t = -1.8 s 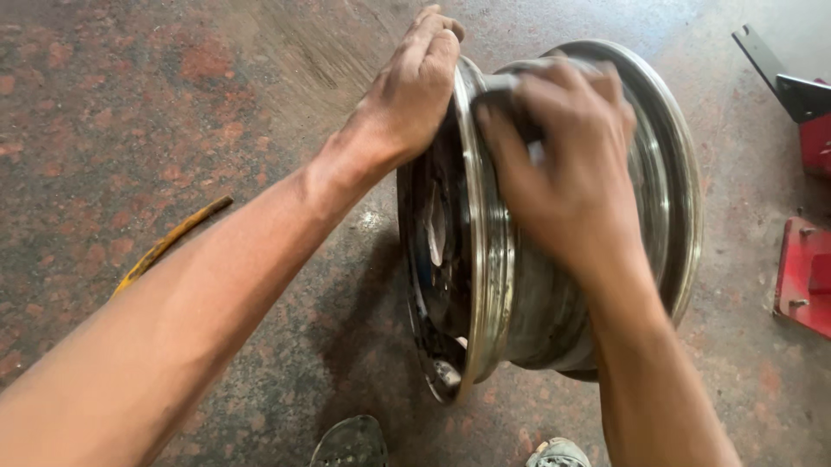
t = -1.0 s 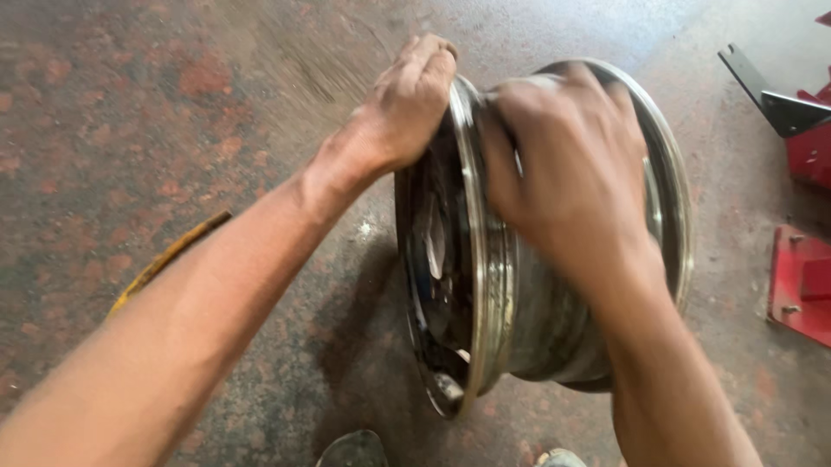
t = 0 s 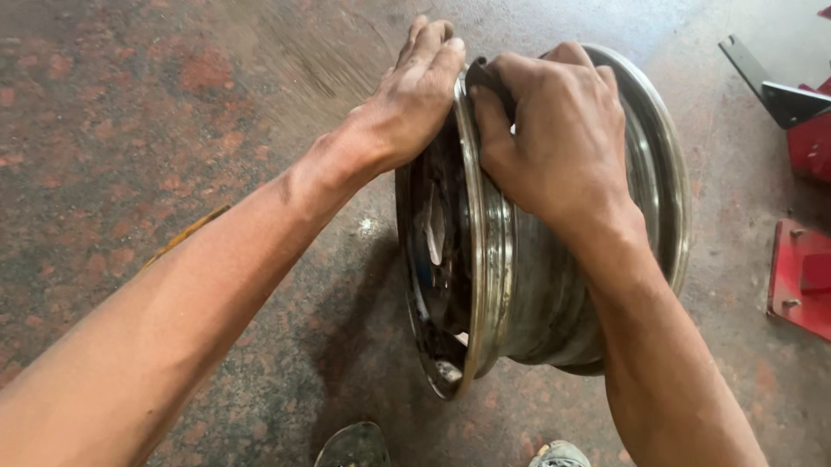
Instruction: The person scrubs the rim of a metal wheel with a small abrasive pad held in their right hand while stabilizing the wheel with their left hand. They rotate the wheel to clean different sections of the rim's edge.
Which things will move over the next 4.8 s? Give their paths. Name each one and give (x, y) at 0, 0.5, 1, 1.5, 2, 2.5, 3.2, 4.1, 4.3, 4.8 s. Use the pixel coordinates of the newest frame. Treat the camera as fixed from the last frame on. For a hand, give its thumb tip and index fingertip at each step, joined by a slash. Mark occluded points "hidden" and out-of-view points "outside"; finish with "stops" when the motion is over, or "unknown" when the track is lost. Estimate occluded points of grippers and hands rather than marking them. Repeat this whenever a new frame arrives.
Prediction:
metal wheel rim: (539, 221) (544, 219) (535, 217) (542, 228) (546, 226) (549, 229) (578, 252) (546, 250) (559, 251) (540, 248)
small dark abrasive pad: (488, 84) (513, 193) (495, 103) (510, 171) (513, 160) (549, 73) (633, 92) (511, 136) (524, 139) (512, 134)
left hand: (453, 46)/(451, 67) (449, 45)/(457, 40) (435, 32)/(448, 33) (446, 45)/(448, 41) (450, 55)/(451, 51) (460, 49)/(451, 32) (607, 229)/(586, 205) (669, 276)/(645, 263) (673, 268)/(651, 259) (692, 261)/(671, 258)
right hand: (489, 93)/(503, 116) (511, 191)/(509, 194) (488, 107)/(499, 135) (501, 159)/(502, 175) (502, 158)/(510, 187) (533, 78)/(520, 82) (615, 83)/(594, 88) (486, 137)/(498, 149) (504, 139)/(514, 153) (493, 141)/(505, 143)

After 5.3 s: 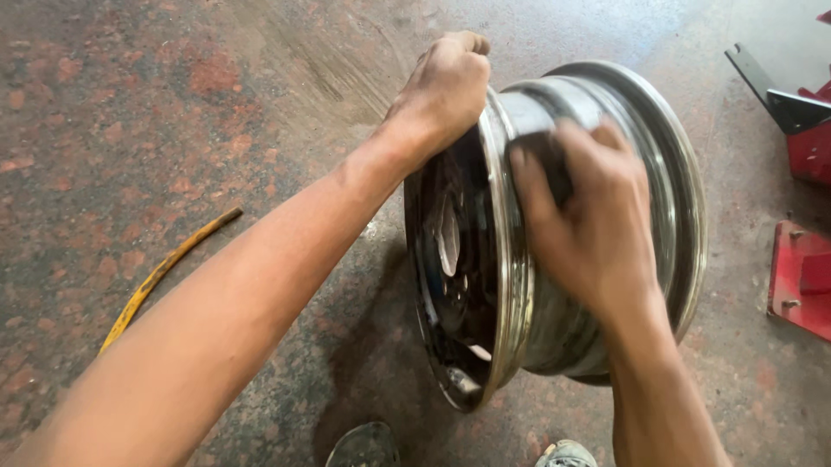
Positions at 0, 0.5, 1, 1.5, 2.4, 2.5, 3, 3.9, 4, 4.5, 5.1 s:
metal wheel rim: (553, 233) (552, 234) (556, 250) (557, 240) (558, 244) (559, 233) (552, 235) (555, 224) (552, 221) (547, 210) (545, 215)
small dark abrasive pad: (543, 158) (527, 145) (505, 100) (541, 186) (504, 109) (531, 198) (520, 137) (531, 173) (528, 186) (516, 142) (515, 122)
left hand: (475, 65)/(485, 40) (460, 66)/(476, 45) (462, 66)/(454, 23) (459, 63)/(457, 25) (446, 53)/(459, 29) (451, 49)/(462, 30) (467, 60)/(471, 54) (459, 49)/(475, 64) (459, 54)/(472, 64) (453, 27)/(462, 36) (453, 33)/(468, 49)
right hand: (525, 153)/(531, 156) (512, 154)/(521, 169) (500, 115)/(506, 130) (518, 173)/(531, 186) (501, 118)/(513, 148) (523, 186)/(522, 205) (516, 147)/(517, 162) (520, 158)/(515, 166) (518, 183)/(512, 187) (512, 143)/(510, 155) (510, 138)/(512, 147)

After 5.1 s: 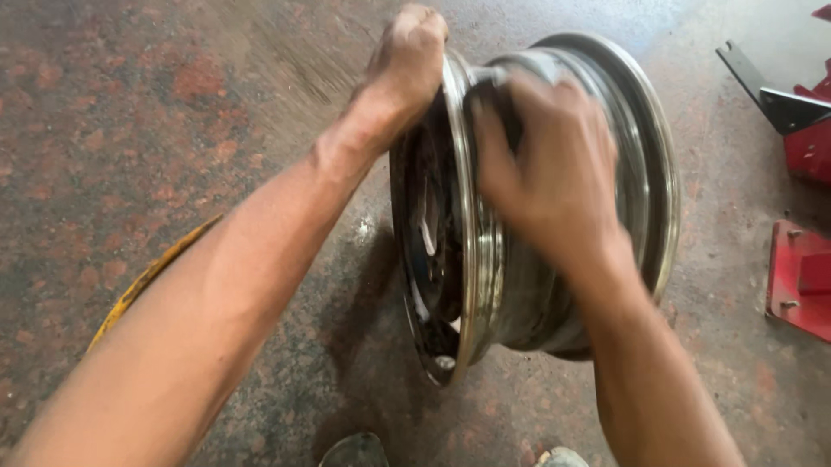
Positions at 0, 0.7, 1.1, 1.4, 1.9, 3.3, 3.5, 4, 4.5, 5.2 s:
metal wheel rim: (532, 205) (536, 208) (538, 206) (540, 209) (532, 200) (539, 205) (542, 214) (534, 203) (534, 223) (530, 222)
small dark abrasive pad: (495, 106) (488, 86) (490, 83) (487, 73) (504, 160) (511, 156) (491, 68) (516, 163) (487, 112) (477, 125)
left hand: (435, 23)/(451, 40) (432, 25)/(448, 42) (432, 24)/(445, 46) (436, 31)/(453, 51) (435, 21)/(448, 45) (431, 24)/(447, 52) (442, 25)/(454, 45) (434, 27)/(450, 39) (430, 45)/(447, 47) (434, 64)/(436, 61)
right hand: (490, 121)/(493, 132) (493, 106)/(495, 127) (488, 96)/(487, 103) (494, 94)/(503, 115) (489, 151)/(502, 167) (500, 145)/(505, 157) (487, 86)/(499, 104) (507, 147)/(520, 163) (493, 125)/(518, 152) (490, 152)/(513, 165)

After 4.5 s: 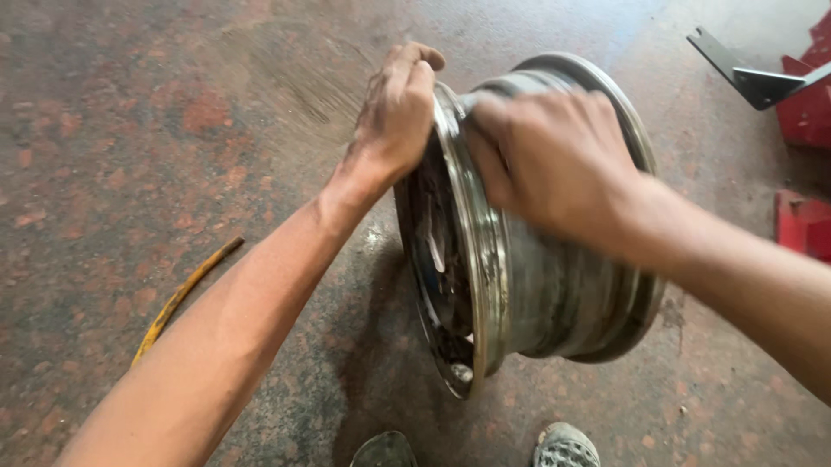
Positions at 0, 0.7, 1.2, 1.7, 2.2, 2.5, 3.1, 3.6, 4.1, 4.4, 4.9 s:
metal wheel rim: (528, 223) (525, 222) (541, 217) (532, 228) (541, 232) (534, 228) (534, 236) (539, 235) (531, 231) (527, 241) (537, 238)
small dark abrasive pad: (473, 123) (464, 135) (488, 208) (457, 119) (474, 183) (465, 182) (441, 107) (468, 191) (446, 109) (454, 119) (469, 186)
left hand: (417, 61)/(434, 60) (423, 77)/(426, 74) (423, 72)/(423, 65) (422, 89)/(420, 84) (416, 85)/(420, 80) (402, 68)/(422, 91) (406, 65)/(420, 91) (404, 78)/(421, 83) (405, 80)/(415, 74) (400, 72)/(410, 72) (405, 79)/(419, 88)
right hand: (479, 135)/(505, 158) (478, 161)/(501, 171) (509, 190)/(489, 164) (475, 149)/(495, 167) (488, 187)/(485, 185) (495, 187)/(478, 168) (474, 145)/(480, 162) (483, 181)/(478, 191) (479, 143)/(495, 151) (486, 146)/(494, 163) (492, 182)/(498, 194)

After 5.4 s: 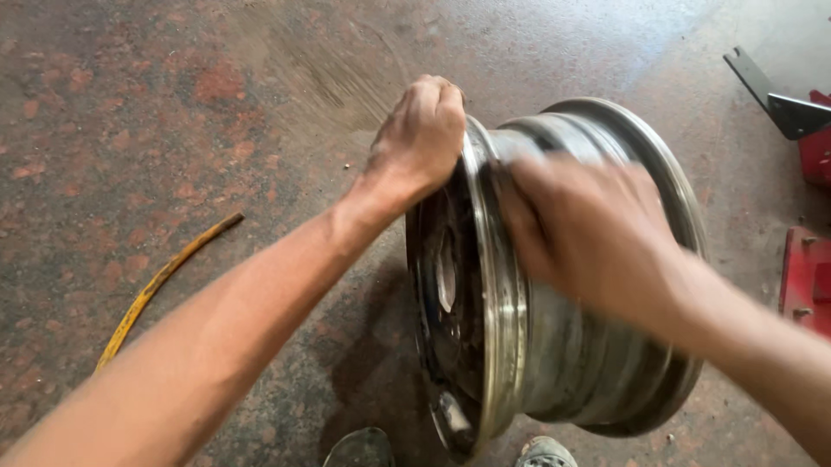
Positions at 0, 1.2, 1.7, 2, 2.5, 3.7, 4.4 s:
metal wheel rim: (553, 276) (534, 194) (537, 180) (543, 190) (532, 193) stops
small dark abrasive pad: (495, 175) (480, 134) (482, 237) (483, 189) (491, 148) (489, 176) (496, 151)
left hand: (451, 102)/(454, 112) (460, 42)/(467, 80) (452, 5)/(467, 54) (459, 8)/(469, 45) (446, 9)/(460, 42) (449, 3)/outside (451, 15)/outside
right hand: (510, 179)/(521, 195) (485, 167)/(487, 167) (486, 225)/(482, 210) (492, 207)/(491, 194) (497, 152)/(501, 154) (500, 178)/(503, 191) (502, 160)/(494, 173)

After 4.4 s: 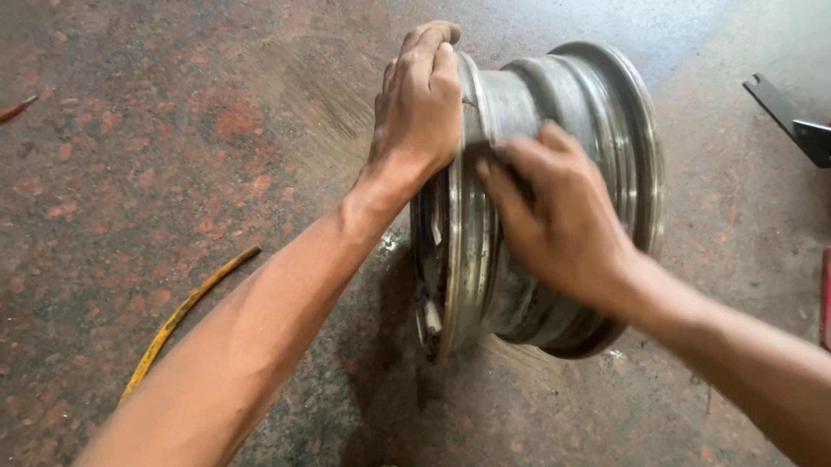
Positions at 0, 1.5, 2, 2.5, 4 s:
small dark abrasive pad: (486, 157) (472, 99) (484, 129) (480, 96) (488, 112)
left hand: (436, 43)/(449, 28) (439, 54)/(433, 32) (442, 57)/(433, 30) (449, 68)/(439, 46) (444, 75)/(441, 47)
right hand: (491, 164)/(486, 179) (482, 121)/(489, 142) (495, 134)/(503, 152) (494, 116)/(503, 140) (494, 120)/(488, 143)

